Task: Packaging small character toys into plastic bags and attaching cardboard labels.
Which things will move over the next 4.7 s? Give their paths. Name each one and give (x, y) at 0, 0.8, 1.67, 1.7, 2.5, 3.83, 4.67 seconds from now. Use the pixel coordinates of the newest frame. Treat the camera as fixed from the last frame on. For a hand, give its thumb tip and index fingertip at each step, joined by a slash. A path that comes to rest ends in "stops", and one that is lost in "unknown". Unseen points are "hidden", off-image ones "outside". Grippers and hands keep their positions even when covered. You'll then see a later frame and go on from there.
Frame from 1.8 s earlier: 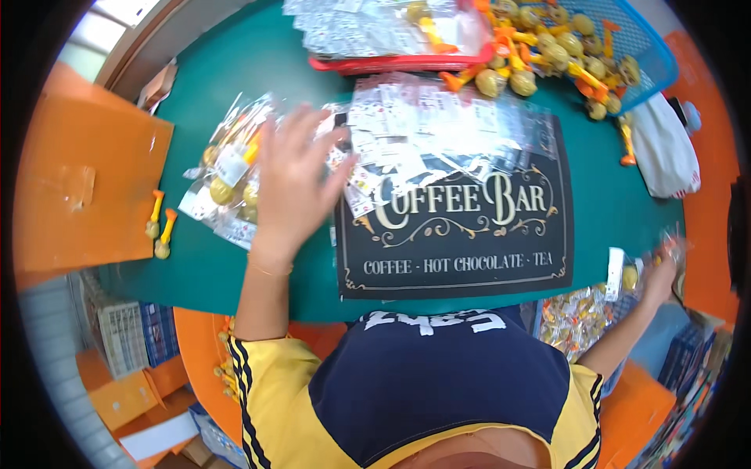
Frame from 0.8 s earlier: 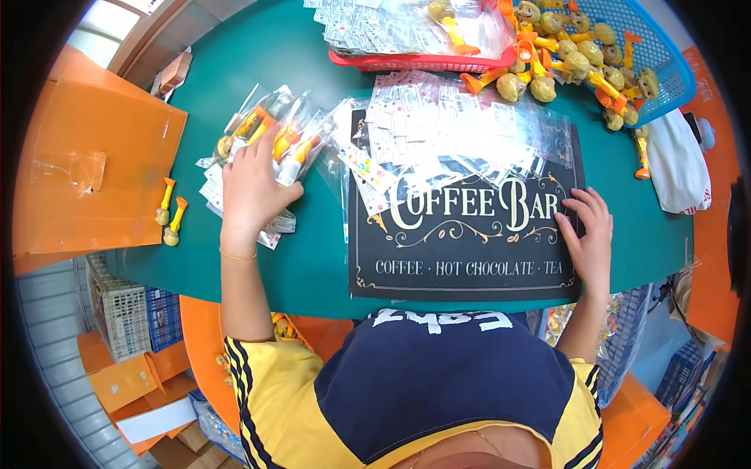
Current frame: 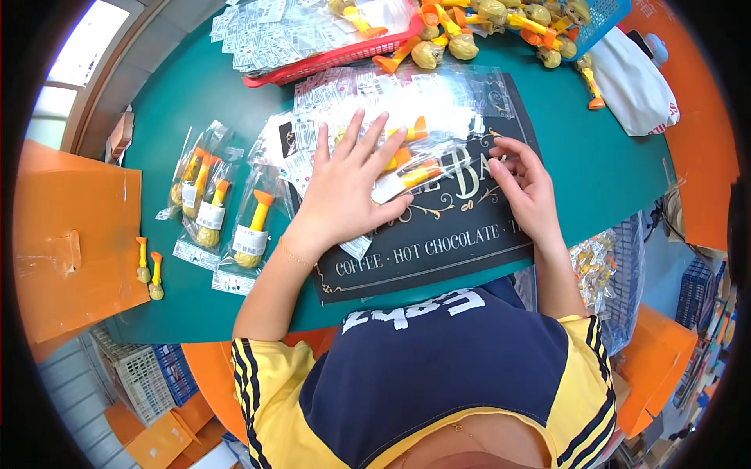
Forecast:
bagged yellow and orange toy: (394, 188) (410, 198) (423, 238) (423, 239) (420, 243) (414, 275) (412, 265)
left hand: (405, 198)/(400, 131) (392, 231)/(394, 204) (417, 267)/(413, 199) (417, 269)/(414, 199) (437, 252)/(441, 196) (416, 249)/(409, 247) (443, 213)/(446, 212)
right hand: (492, 166)/(495, 143) (499, 184)/(489, 176) (476, 233)/(470, 212) (476, 233)/(469, 211) (459, 247)/(462, 235) (455, 267)/(457, 254) (467, 222)/(470, 211)

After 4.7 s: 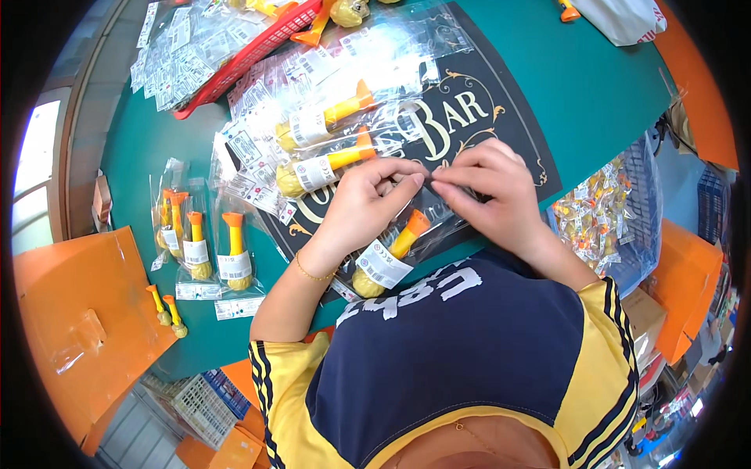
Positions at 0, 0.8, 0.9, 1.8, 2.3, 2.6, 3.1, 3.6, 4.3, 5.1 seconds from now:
bagged yellow and orange toy: (391, 254) (385, 259) (383, 258) (407, 246) (405, 230) (407, 230) (411, 226) (412, 221) (403, 224) (398, 224)
left hand: (418, 182)/(422, 178) (424, 187)/(423, 180) (418, 182)/(419, 176) (419, 177)/(416, 170) (406, 165)/(406, 163) (415, 172)/(421, 169) (404, 161)/(413, 165) (390, 156)/(396, 156) (409, 158)/(417, 148) (406, 158)/(406, 148)
right hand: (446, 187)/(446, 174) (451, 165)/(454, 160) (489, 143)/(493, 138) (462, 198)/(455, 195) (465, 188)/(465, 189) (455, 201)/(456, 189) (451, 192)/(450, 185) (463, 182)/(461, 170) (456, 176)/(452, 176) (448, 173)/(435, 156)

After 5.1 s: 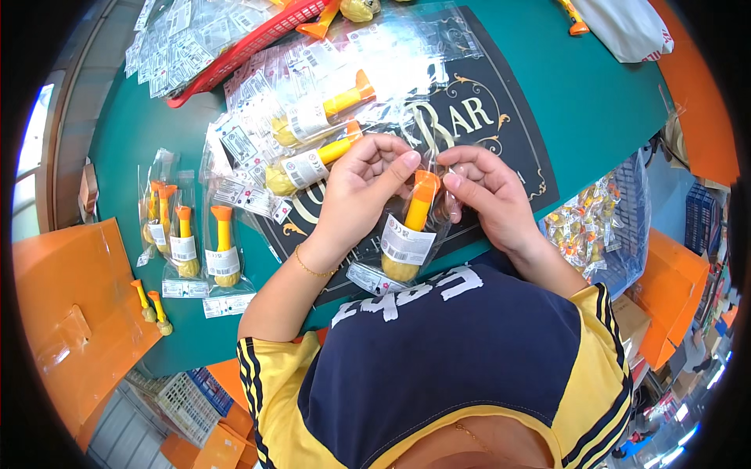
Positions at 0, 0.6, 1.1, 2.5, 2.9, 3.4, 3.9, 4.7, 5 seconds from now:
bagged yellow and orange toy: (411, 230) (415, 222) (418, 222) (596, 165) stops
bagged yellow and orange toy: (312, 164) (312, 164) (312, 164) (340, 195) (396, 219) (387, 215) (397, 229) (372, 243) (380, 241)
left hand: (409, 160)/(409, 149) (391, 155)/(385, 158) (387, 155)/(386, 154) (351, 189)/(341, 181) (394, 196)/(392, 186) (393, 179)/(393, 160) (405, 182)/(408, 167) (376, 196)/(363, 199) (390, 194)/(380, 196)
right hand: (451, 177)/(437, 158) (472, 174)/(458, 178) (480, 191)/(458, 196) (546, 161)/(548, 148) (475, 153)/(469, 142) (467, 179)/(458, 179) (454, 219)/(437, 187) (430, 231)/(428, 212) (429, 233)/(419, 203)

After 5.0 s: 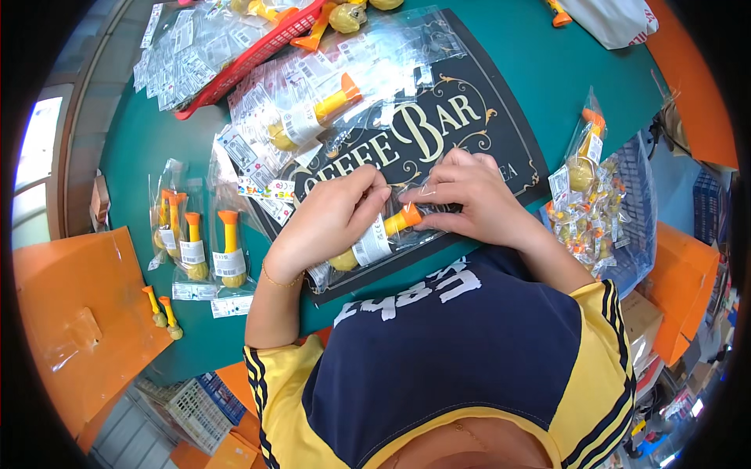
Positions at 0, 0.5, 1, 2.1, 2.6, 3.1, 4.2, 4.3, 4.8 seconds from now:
bagged yellow and orange toy: (377, 238) (377, 242) (372, 244) (376, 236) (374, 231) (375, 233) (384, 227) stops
left hand: (385, 192)/(376, 195) (395, 195)/(388, 186) (408, 174)/(410, 172) (386, 153)/(392, 149) (378, 143)/(385, 136) (383, 151)/(382, 144) (364, 142)/(364, 133) stops
right hand: (426, 229)/(414, 201) (426, 230)/(422, 206) (438, 178)/(436, 164) (564, 234)/(562, 226) (444, 202)/(441, 203) (414, 188)/(412, 186) (421, 184)/(425, 184) (424, 181)/(428, 181) (425, 166)/(425, 164)

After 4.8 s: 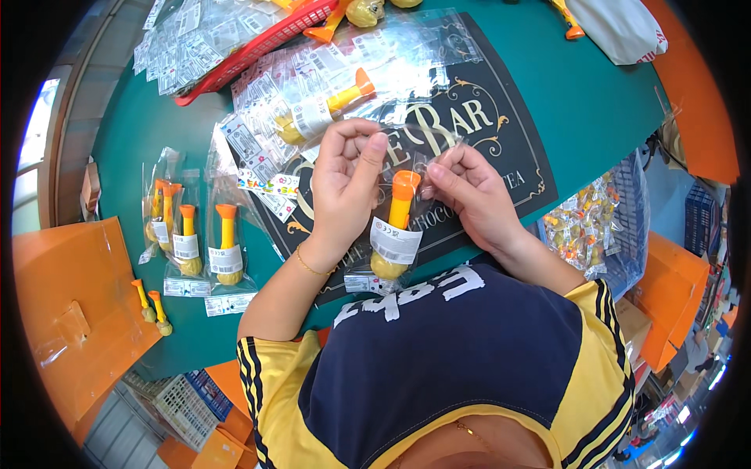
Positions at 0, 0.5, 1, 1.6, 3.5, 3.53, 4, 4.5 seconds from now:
bagged yellow and orange toy: (397, 230) (397, 228) (397, 225) (397, 223) (418, 229) (419, 229) (496, 164) hidden
left hand: (381, 144)/(378, 132) (391, 151)/(394, 142) (390, 155)/(396, 143) (377, 153)/(368, 156) (417, 176)/(419, 170) (417, 176)/(420, 170) (346, 143)/(337, 121) (350, 84)/(338, 70)
right hand: (436, 170)/(435, 168) (442, 169)/(442, 159) (448, 174)/(431, 158) (454, 181)/(446, 191) (433, 170)/(432, 170) (434, 170)/(433, 170) (533, 113)/(530, 117) (644, 138)/(648, 131)

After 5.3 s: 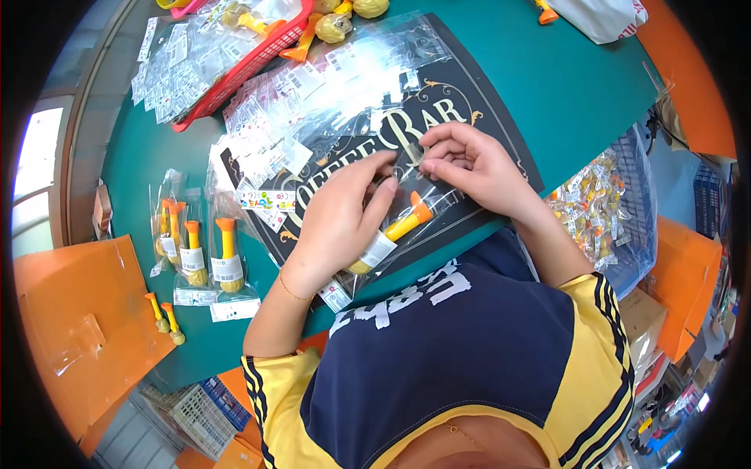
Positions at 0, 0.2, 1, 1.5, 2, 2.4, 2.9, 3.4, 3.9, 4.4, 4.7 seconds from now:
bagged yellow and orange toy: (385, 239) (392, 236) (384, 251) (383, 256) (385, 227) (398, 227) (399, 223) (399, 234) (397, 232) (396, 239) (394, 240)
left hand: (393, 179)/(391, 162) (407, 176)/(402, 160) (396, 183)/(402, 175) (394, 184)/(396, 178) (356, 157)/(365, 150) (394, 184)/(390, 164) (386, 177)/(393, 174) (393, 183)/(398, 181) (398, 186)/(401, 184) (404, 194)/(410, 187) (401, 187)/(408, 183)
right hand: (431, 166)/(423, 144) (427, 164)/(429, 151) (416, 172)/(406, 164) (439, 154)/(441, 146) (561, 227)/(562, 225) (489, 163)/(486, 157) (441, 172)/(423, 161) (438, 193)/(424, 185) (449, 194)/(431, 181) (452, 207)/(428, 177) (440, 212)/(423, 183)

